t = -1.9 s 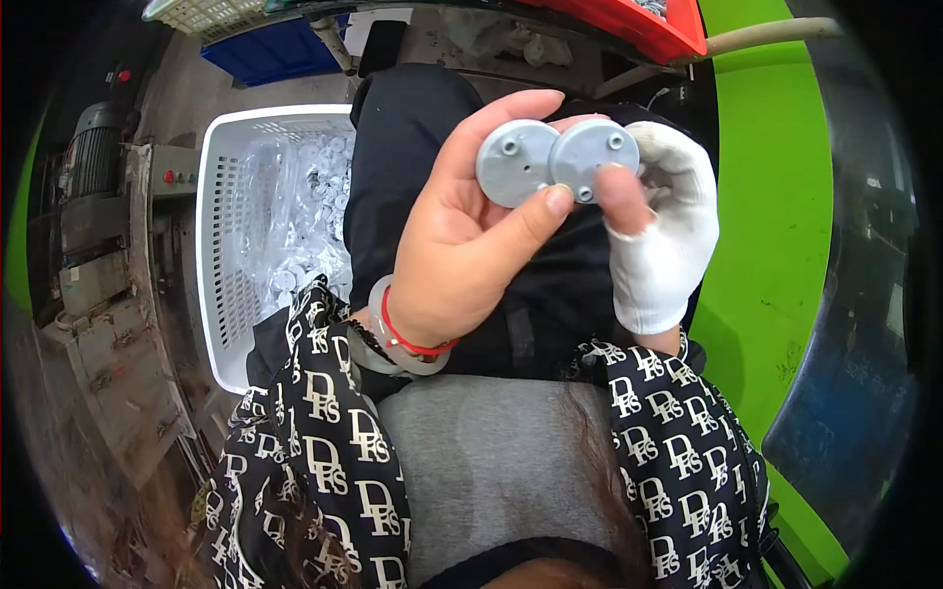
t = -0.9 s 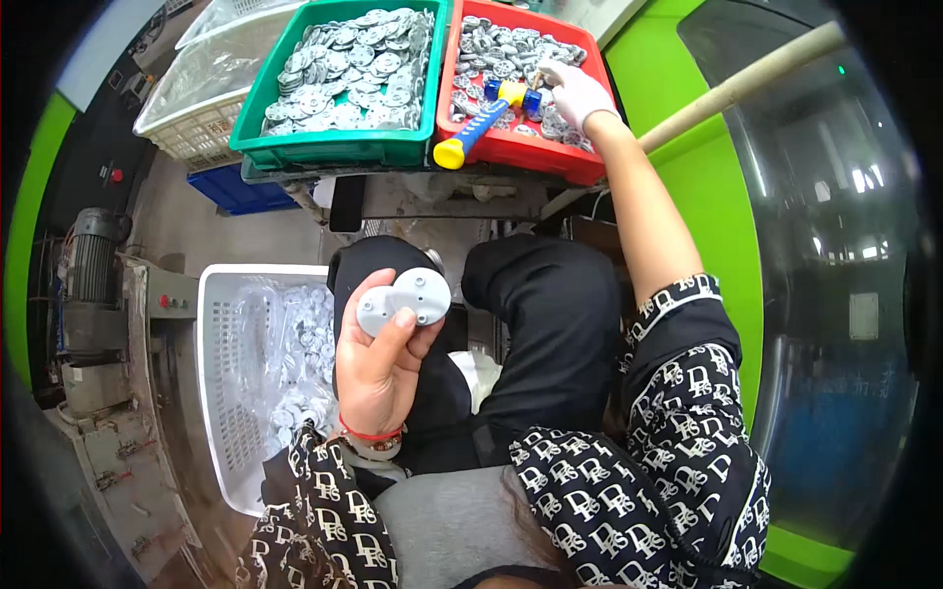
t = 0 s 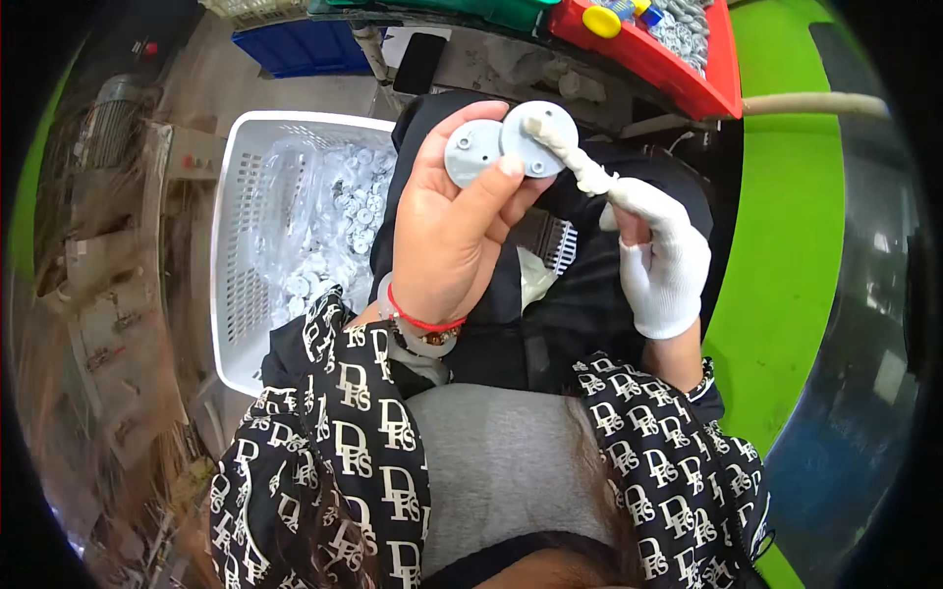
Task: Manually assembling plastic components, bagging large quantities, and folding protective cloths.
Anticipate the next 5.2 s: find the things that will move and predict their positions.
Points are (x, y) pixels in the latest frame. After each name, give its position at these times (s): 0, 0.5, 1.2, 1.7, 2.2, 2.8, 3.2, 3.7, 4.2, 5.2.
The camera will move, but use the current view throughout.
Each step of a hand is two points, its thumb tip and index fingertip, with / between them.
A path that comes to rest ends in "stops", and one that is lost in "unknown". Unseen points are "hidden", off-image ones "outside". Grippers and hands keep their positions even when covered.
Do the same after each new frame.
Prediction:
grey ridged plastic disc: (477, 156) (482, 184) (545, 198) (527, 190) (543, 192) (562, 194) (527, 180) (552, 212) (553, 220) (637, 355)
grey ridged plastic disc: (538, 138) (549, 162) (625, 221) (497, 265) (508, 263) (521, 260) (547, 222) (606, 213) (609, 212) (634, 220)
cloth-wrapped stick: (581, 166) (593, 209) (718, 169) (605, 229) (600, 229) (694, 184) (636, 191) (704, 187) (710, 188) (735, 206)
left hand: (506, 158)/(493, 106) (525, 191)/(496, 129) (465, 159)/(565, 137) (437, 152)/(547, 113) unknown
right hand: (619, 217)/(610, 184) (632, 260)/(622, 233) (647, 218)/(633, 211) (627, 264)/(628, 246) (657, 253)/(653, 235) (670, 237)/(670, 210) (571, 246)/(563, 235) (640, 217)/(611, 221) (639, 216)/(613, 220) (672, 227)/(647, 223)

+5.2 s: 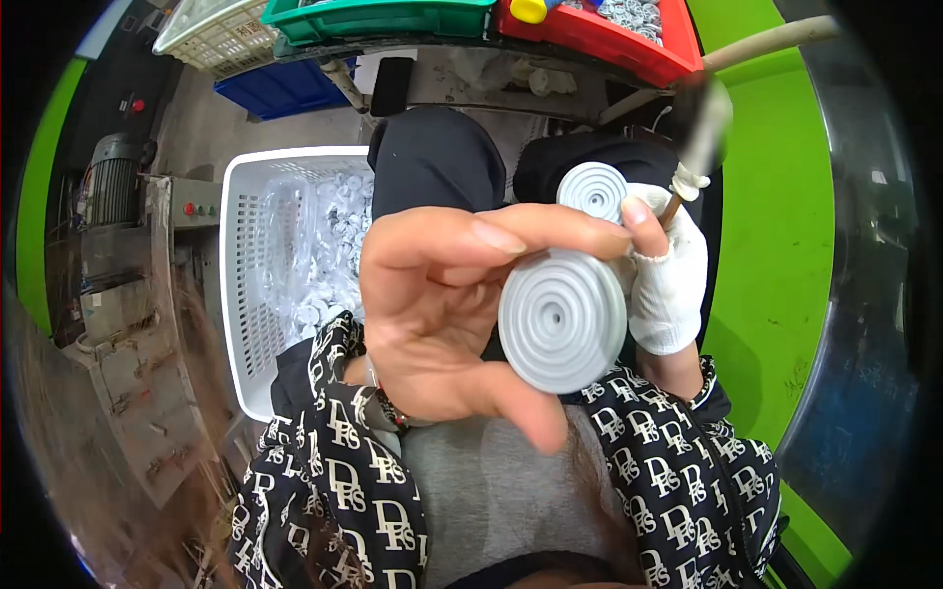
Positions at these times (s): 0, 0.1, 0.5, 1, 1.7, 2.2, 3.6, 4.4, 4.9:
grey ridged plastic disc: (560, 320) (561, 306) (637, 334) (498, 223) (531, 225) (479, 197) (306, 230) hidden hidden
grey ridged plastic disc: (592, 194) (593, 189) (601, 200) (594, 213) (509, 265) (440, 241) (321, 259) hidden hidden
cloth-wrapped stick: (695, 156) (694, 155) (709, 164) (715, 171) (624, 172) (579, 222) (615, 194) (709, 5) hidden
left hand: (519, 471)/(487, 204) (550, 447)/(500, 188) (599, 452)/(686, 302) (539, 258)/(498, 160) (577, 317)/(529, 178) (541, 289)/(473, 152) (257, 222)/(300, 184) (351, 324)/(331, 308) (407, 137)/(399, 112)
right hand: (630, 192)/(610, 196) (631, 193)/(609, 197) (636, 193)/(615, 201) (632, 208)/(610, 205) (568, 227)/(545, 233) (600, 261)/(599, 238) (632, 224)/(625, 218) (701, 26)/(688, 7) (637, 229)/(637, 226)

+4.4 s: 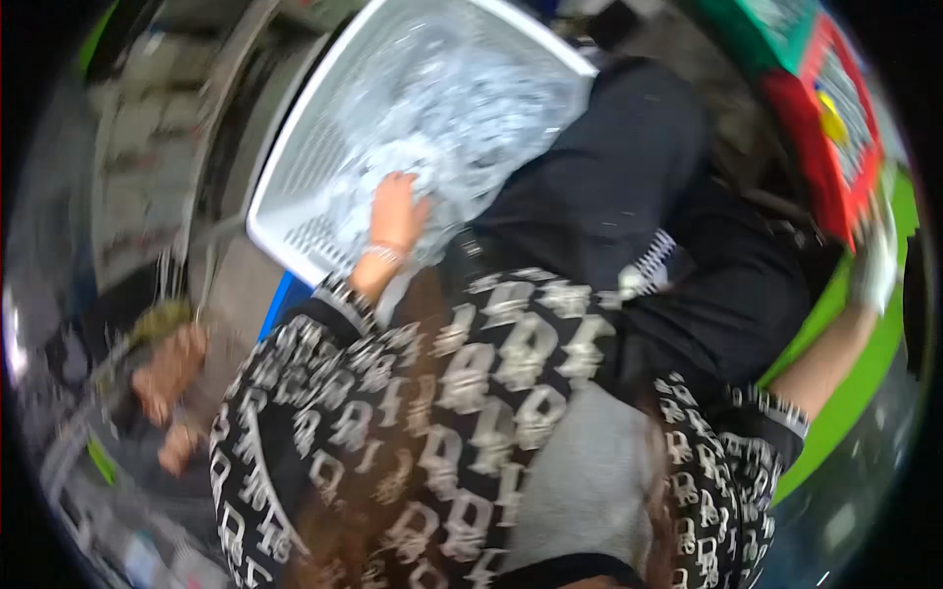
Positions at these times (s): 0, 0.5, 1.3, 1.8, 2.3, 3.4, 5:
left hand: (415, 204)/(405, 177) (634, 87)/(637, 62) (553, 6)/(585, 3) (642, 58)/(638, 48) (636, 52)/(632, 42) (636, 57)/(630, 47) (642, 65)/(642, 61)
right hand: (864, 205)/(864, 183) (696, 286)/(696, 284) (596, 318)/(587, 329) (602, 318)/(598, 331) (651, 278)/(647, 286) (656, 271)/(655, 275) (668, 297)/(664, 291)

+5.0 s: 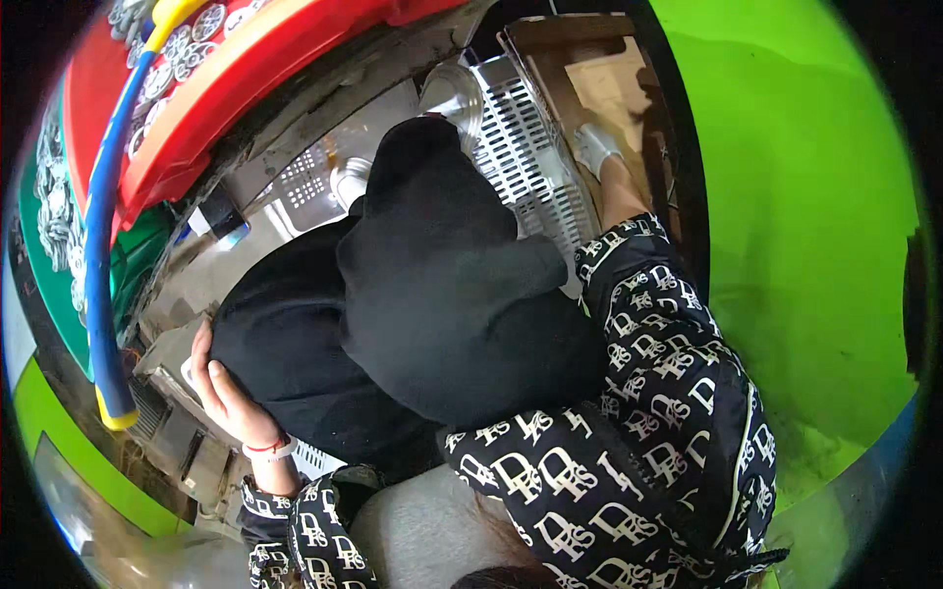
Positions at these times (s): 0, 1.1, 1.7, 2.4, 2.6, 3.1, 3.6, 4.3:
small grey plastic wheel: hidden (521, 507) outside outside outside outside outside outside
handful of grey plastic wheels: hidden (552, 519) outside outside outside outside outside outside
left hand: (212, 365)/(208, 331) (292, 454)/(268, 444) outside (420, 583)/outside (417, 583)/outside (407, 578)/outside outside (410, 583)/outside
right hand: (574, 133)/(565, 134) (627, 520)/(454, 480) outside/(377, 572) outside outside outside outside/(397, 574) (424, 587)/outside

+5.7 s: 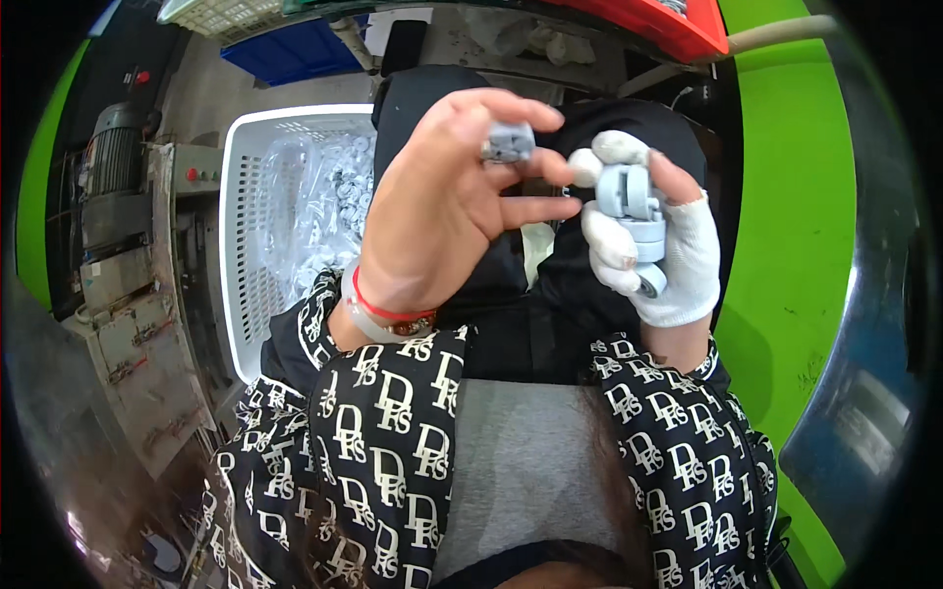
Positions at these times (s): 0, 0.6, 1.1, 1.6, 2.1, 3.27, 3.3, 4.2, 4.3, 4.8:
small grey plastic wheel: (507, 143) (511, 151) (483, 145) hidden hidden hidden hidden (537, 183) (538, 187) (520, 197)
small grey plastic wheel: (611, 191) (593, 198) (594, 196) (581, 204) (576, 205) (577, 189) (575, 188) (612, 210) (611, 207) (547, 152)
handful of grey plastic wheels: (645, 253) (629, 258) (637, 279) hidden hidden hidden hidden (636, 283) (635, 282) (630, 248)
left hand: (472, 114)/(524, 92) (564, 227)/(577, 166) (566, 243)/(566, 148) (562, 214)/(590, 175) (572, 215)/(596, 175) (558, 204)/(592, 159) (555, 200)/(594, 159) (551, 211)/(595, 141) (587, 263)/(598, 139) (469, 101)/(589, 141)
right hand: (668, 152)/(606, 142) (641, 168)/(572, 138) (645, 187)/(613, 165) (604, 226)/(616, 198) (601, 218)/(607, 201) (614, 200)/(595, 193) (621, 200)/(598, 193) (634, 214)/(593, 196) (637, 204)/(579, 201) (664, 151)/(597, 147)

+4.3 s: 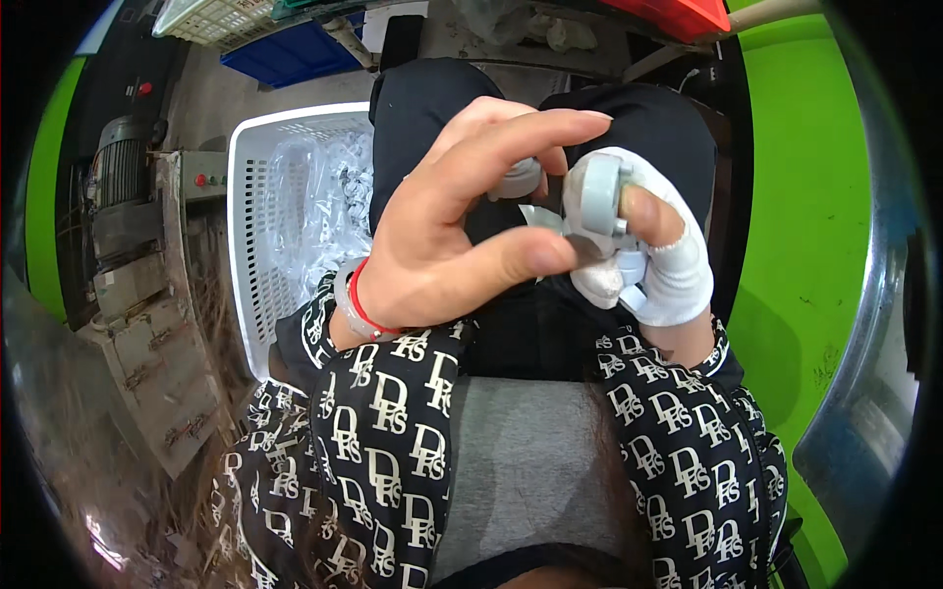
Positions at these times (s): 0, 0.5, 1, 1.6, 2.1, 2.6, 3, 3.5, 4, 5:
small grey plastic wheel: (516, 178) (502, 190) (499, 197) hidden hidden hidden hidden hidden hidden hidden
small grey plastic wheel: (601, 194) (528, 139) (499, 164) (497, 215) (496, 220) (496, 225) (501, 229) (484, 210) hidden hidden
small grey plastic wheel: hidden (622, 168) (608, 164) (582, 189) (584, 194) (587, 199) (587, 205) (553, 170) (343, 204) hidden
handful of grey plastic wheels: (631, 275) (628, 237) (627, 236) (630, 242) (641, 230) (641, 215) (629, 281) (632, 260) (588, 214) (562, 242)
left hand: (570, 258)/(582, 122) (435, 94)/(577, 125) (445, 129)/(538, 91) (581, 236)/(572, 154) unknown
right hand: (627, 190)/(569, 189) (659, 130)/(588, 131) (634, 139)/(601, 123) (657, 151)/(598, 138) (667, 165)/(611, 167) (593, 227)/(594, 172) (612, 198)/(565, 193) (648, 152)/(574, 171) (588, 131)/(552, 132) (573, 159)/(511, 162)

